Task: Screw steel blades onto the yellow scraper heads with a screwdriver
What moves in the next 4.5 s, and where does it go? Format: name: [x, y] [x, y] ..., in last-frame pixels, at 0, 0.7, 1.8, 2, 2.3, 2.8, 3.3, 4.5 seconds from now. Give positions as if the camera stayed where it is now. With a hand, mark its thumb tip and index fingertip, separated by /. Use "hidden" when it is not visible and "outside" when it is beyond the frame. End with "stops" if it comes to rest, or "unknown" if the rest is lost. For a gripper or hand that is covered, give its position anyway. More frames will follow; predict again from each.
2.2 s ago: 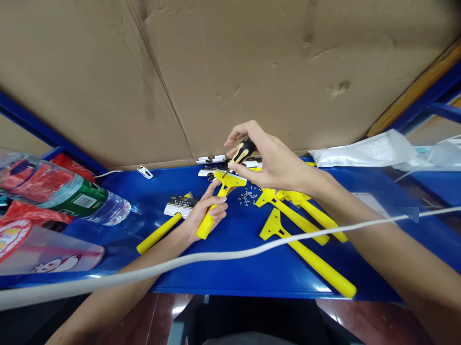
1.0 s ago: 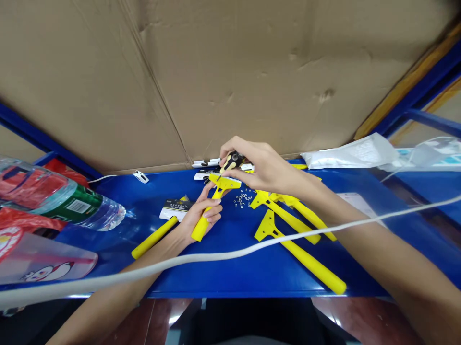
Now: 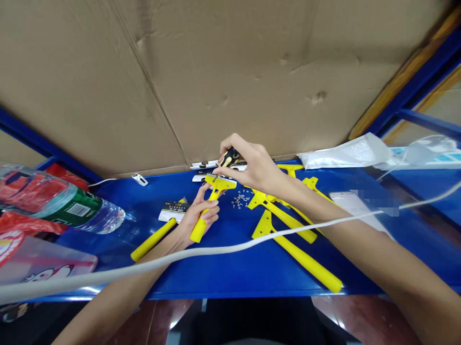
black and yellow screwdriver: [227, 160] [233, 154] [237, 145] [255, 129] [240, 162] [234, 170] [247, 153] hidden
yellow scraper with blade: [209, 207] [208, 205] [203, 200] [191, 198] [182, 199] [186, 202] [185, 197] [161, 186]
left hand: [219, 202]/[214, 182] [220, 202]/[210, 183] [215, 198]/[204, 176] [199, 199]/[191, 165] [184, 204]/[180, 163] [183, 205]/[205, 180] [194, 200]/[187, 166] [161, 170]/[153, 165]
right hand: [217, 171]/[222, 159] [213, 163]/[230, 148] [222, 149]/[235, 130] [245, 114]/[259, 111] [215, 160]/[221, 159] [211, 168]/[215, 163] [220, 148]/[225, 148] [210, 183]/[216, 183]

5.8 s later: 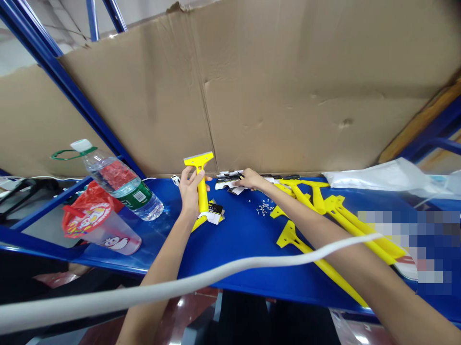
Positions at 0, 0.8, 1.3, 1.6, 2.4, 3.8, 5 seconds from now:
black and yellow screwdriver: hidden [272, 168] [294, 152] [295, 147] [312, 139] [298, 147] [285, 201]
yellow scraper with blade: [201, 182] [214, 141] [259, 112] [248, 114] [278, 150] [291, 146] [224, 235]
black and white cardboard sleeve: [230, 178] [247, 161] [262, 150] [260, 148] [269, 128] [286, 123] [231, 206]
left hand: [206, 171]/[197, 166] [214, 125]/[202, 125] [259, 106]/[238, 96] [247, 106]/[229, 98] [268, 129]/[262, 130] [242, 100]/[274, 106] [229, 198]/[223, 190]
right hand: [231, 186]/[239, 183] [263, 175]/[262, 178] [274, 160]/[277, 163] [274, 157]/[279, 159] [289, 130]/[293, 136] [277, 140]/[273, 146] [292, 232]/[287, 216]

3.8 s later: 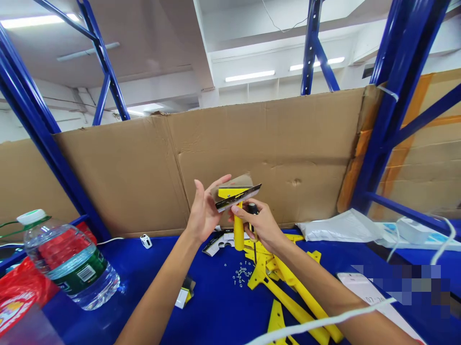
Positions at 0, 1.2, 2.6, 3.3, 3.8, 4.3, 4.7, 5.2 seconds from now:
black and yellow screwdriver: [252, 213] [255, 269] [254, 241] [253, 231] [254, 234] [257, 233] [256, 236] [255, 237]
yellow scraper with blade: [238, 218] [183, 328] [163, 311] stops
yellow scraper: [281, 331] [281, 331] [262, 312] [222, 274] [217, 275] [221, 280] stops
black and white cardboard sleeve: [238, 194] [200, 278] [183, 276] stops
left hand: [198, 177]/[231, 177] [196, 268]/[193, 255] [258, 314]/[247, 278] [219, 251]/[224, 250] [219, 252]/[226, 254] [224, 255]/[221, 262] stops
right hand: [231, 208]/[234, 210] [263, 318]/[261, 288] [247, 262]/[249, 260] [252, 246]/[249, 236] [252, 245]/[250, 239] [256, 243]/[255, 235] [256, 250]/[258, 242] [254, 249]/[252, 241]

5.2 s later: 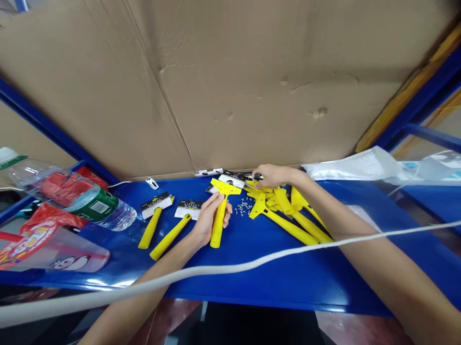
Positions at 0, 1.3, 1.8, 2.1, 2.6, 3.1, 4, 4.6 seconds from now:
black and yellow screwdriver: [257, 177] [237, 176] [239, 179] [248, 174] [252, 175] [244, 182] [245, 176] [245, 174]
yellow scraper: [220, 212] [219, 217] [217, 218] [217, 217] [222, 224] [220, 223] [222, 226] [222, 227]
steel blade: hidden [227, 194] [236, 197] [245, 189] [253, 192] [244, 200] [242, 194] [239, 192]
left hand: [227, 194]/[224, 200] [231, 196]/[230, 201] [223, 192]/[227, 197] [218, 190]/[228, 205] [231, 197]/[234, 213] [233, 199]/[233, 202] [235, 204]/[236, 208] [237, 208]/[238, 210]
right hand: [256, 188]/[253, 182] [217, 187]/[231, 185] [222, 196]/[231, 191] [236, 186]/[239, 187] [239, 191]/[243, 191] [235, 195]/[239, 195] [233, 188]/[236, 189] [229, 188]/[231, 189]

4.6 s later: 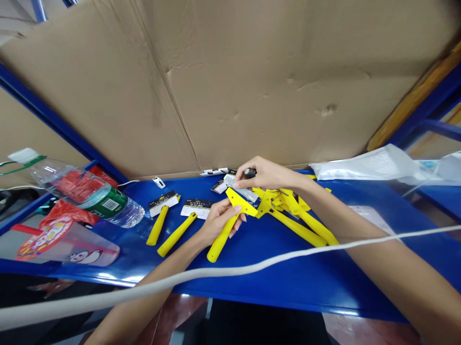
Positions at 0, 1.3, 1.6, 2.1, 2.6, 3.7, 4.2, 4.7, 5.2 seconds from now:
steel blade: [244, 191] [243, 190] [243, 189] [244, 190] [245, 196] [242, 194] [241, 195] [240, 194] [233, 187]
left hand: [243, 206]/[243, 209] [245, 209]/[246, 211] [245, 209]/[246, 211] [246, 211]/[247, 215] [237, 201]/[239, 203] [237, 202]/[238, 204] [236, 200]/[239, 207] [236, 200]/[239, 210] [231, 196]/[235, 204]

